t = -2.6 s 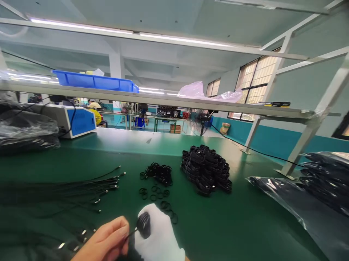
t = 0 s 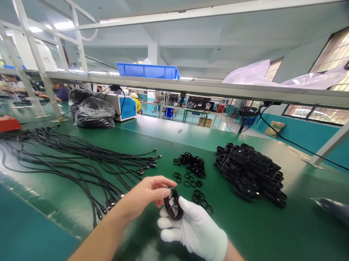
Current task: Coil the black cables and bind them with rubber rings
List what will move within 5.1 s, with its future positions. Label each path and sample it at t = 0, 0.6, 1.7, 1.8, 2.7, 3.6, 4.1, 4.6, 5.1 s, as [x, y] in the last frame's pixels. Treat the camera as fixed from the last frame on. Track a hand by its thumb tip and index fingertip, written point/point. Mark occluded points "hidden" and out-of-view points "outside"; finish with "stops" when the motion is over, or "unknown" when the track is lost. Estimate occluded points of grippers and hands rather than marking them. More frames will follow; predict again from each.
black cable: [173, 204] [175, 202] [172, 215] [171, 213] [175, 208] [177, 204] [180, 209] [174, 210] [171, 207]
black rubber ring: [173, 206] hidden hidden hidden hidden hidden [180, 207] hidden hidden
left hand: [172, 192]/[177, 187] [176, 206]/[170, 208] [164, 205]/[175, 204] [163, 204]/[172, 204] [165, 199]/[177, 194] [168, 201]/[172, 205] [167, 197]/[172, 195] [170, 200]/[175, 193] [167, 196]/[172, 190]
right hand: [183, 196]/[164, 206] [170, 220]/[165, 202] [168, 243]/[161, 214] [168, 237]/[160, 212] [171, 225]/[165, 207] [173, 224]/[166, 204] [184, 214]/[165, 205] [175, 210]/[167, 211] [174, 209]/[166, 206]

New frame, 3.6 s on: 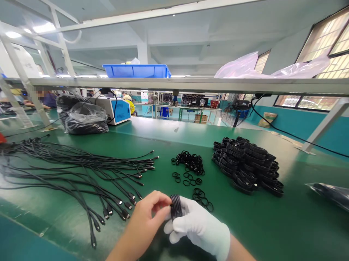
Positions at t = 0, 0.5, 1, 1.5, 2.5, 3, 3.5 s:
black cable: [176, 207] [179, 213] [173, 214] [170, 210] [179, 200] [251, 165] hidden
left hand: [167, 205]/[171, 209] [165, 201]/[171, 198] [169, 204]/[174, 196] [166, 200]/[171, 192] [158, 190]/[160, 188] unknown
right hand: [172, 229]/[165, 208] [183, 218]/[164, 210] [175, 214]/[166, 216] [173, 213]/[165, 210] [181, 200]/[172, 196] [246, 163]/[254, 160] [257, 154]/[260, 158]

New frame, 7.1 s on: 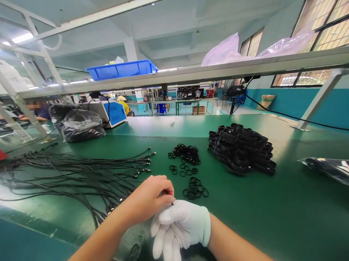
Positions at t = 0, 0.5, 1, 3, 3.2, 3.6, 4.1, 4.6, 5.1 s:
black cable: [173, 204] [174, 181] [173, 201] [181, 192] [175, 218] [178, 209] [175, 214] [172, 207] [174, 203]
left hand: [172, 195]/[171, 203] [139, 204]/[145, 202] [152, 190]/[156, 188] [162, 217]/[164, 224] [167, 206]/[163, 203] [156, 196]/[162, 201] [162, 215]/[163, 217] [154, 201]/[159, 207] [166, 216]/[166, 219]
right hand: [159, 216]/[152, 236] [208, 151]/[197, 149] [179, 187]/[164, 192] [176, 182]/[168, 177] [173, 216]/[154, 219] [180, 200]/[166, 195] [166, 206]/[156, 205] [174, 196]/[165, 193] [163, 195]/[162, 191]

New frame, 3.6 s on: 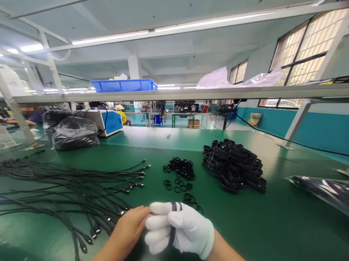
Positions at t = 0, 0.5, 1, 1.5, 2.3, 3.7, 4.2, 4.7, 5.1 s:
black cable: [172, 231] [169, 237] [167, 229] [168, 223] [162, 249] [170, 249] [171, 254] outside [157, 250]
left hand: [150, 215]/[155, 222] [155, 238]/[155, 240] [147, 221]/[152, 229] [158, 240]/[159, 244] [153, 226]/[155, 232] [155, 250]/[163, 244] [163, 250]/[175, 238] [146, 252]/[162, 252] [150, 236]/[164, 241]
right hand: [176, 220]/[162, 215] [161, 228]/[150, 226] [169, 216]/[160, 212] [157, 215]/[156, 210] [156, 240]/[143, 257] unknown

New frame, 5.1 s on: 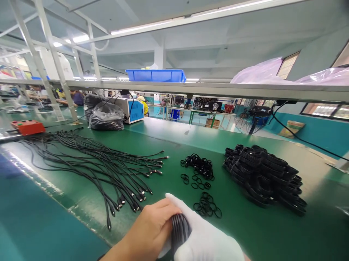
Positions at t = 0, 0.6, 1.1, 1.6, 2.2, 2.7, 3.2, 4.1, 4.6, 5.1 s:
black cable: [181, 231] [182, 222] [180, 221] [177, 224] [181, 219] [211, 189] [212, 189] [200, 196] [189, 196] [187, 198]
black rubber ring: hidden hidden hidden hidden hidden hidden hidden [178, 210] [182, 201] [171, 210]
left hand: [175, 217]/[187, 226] [178, 212]/[178, 208] [168, 214]/[180, 213] [167, 212]/[179, 214] [173, 209]/[182, 200] [171, 192]/[175, 190] [192, 216]/[196, 218] [174, 210]/[175, 215] [180, 201]/[178, 210] [165, 209]/[170, 208]
right hand: outside/[159, 206] [171, 232]/[166, 231] [169, 242]/[165, 238] [166, 249]/[166, 244] [171, 235]/[168, 232] [200, 185]/[199, 183] [203, 179]/[203, 179] [189, 192]/[191, 187] [186, 203]/[187, 197] [183, 207]/[182, 195]

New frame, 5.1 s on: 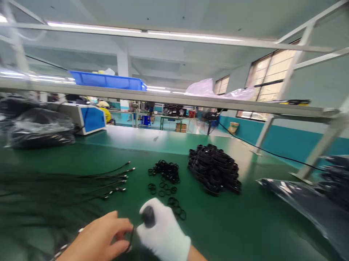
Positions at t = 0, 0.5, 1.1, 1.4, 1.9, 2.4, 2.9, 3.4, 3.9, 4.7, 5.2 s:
black cable: [148, 217] [142, 235] [146, 225] [146, 242] [150, 228] [143, 243] [134, 234] [136, 229] [133, 236] [134, 230] [136, 230]
black rubber ring: [131, 239] [144, 247] [138, 231] outside [145, 234] [143, 238] hidden hidden hidden hidden [130, 235]
left hand: [122, 241]/[129, 236] outside/[146, 230] [134, 246]/[136, 259] [130, 257]/outside [146, 226]/[142, 223] [134, 228]/[148, 210] [138, 217]/[137, 218] [139, 232]/[132, 238] [125, 235]/[136, 221] [126, 225]/[132, 218] [126, 237]/[128, 245]
right hand: [144, 229]/[144, 215] outside/[143, 207] [143, 257]/[140, 229] outside/[134, 236] [146, 255]/[140, 225] [148, 239]/[124, 241] [123, 245]/[125, 223] [122, 260]/[127, 230] outside/[125, 232] [129, 251]/[127, 228] [128, 252]/[128, 230]

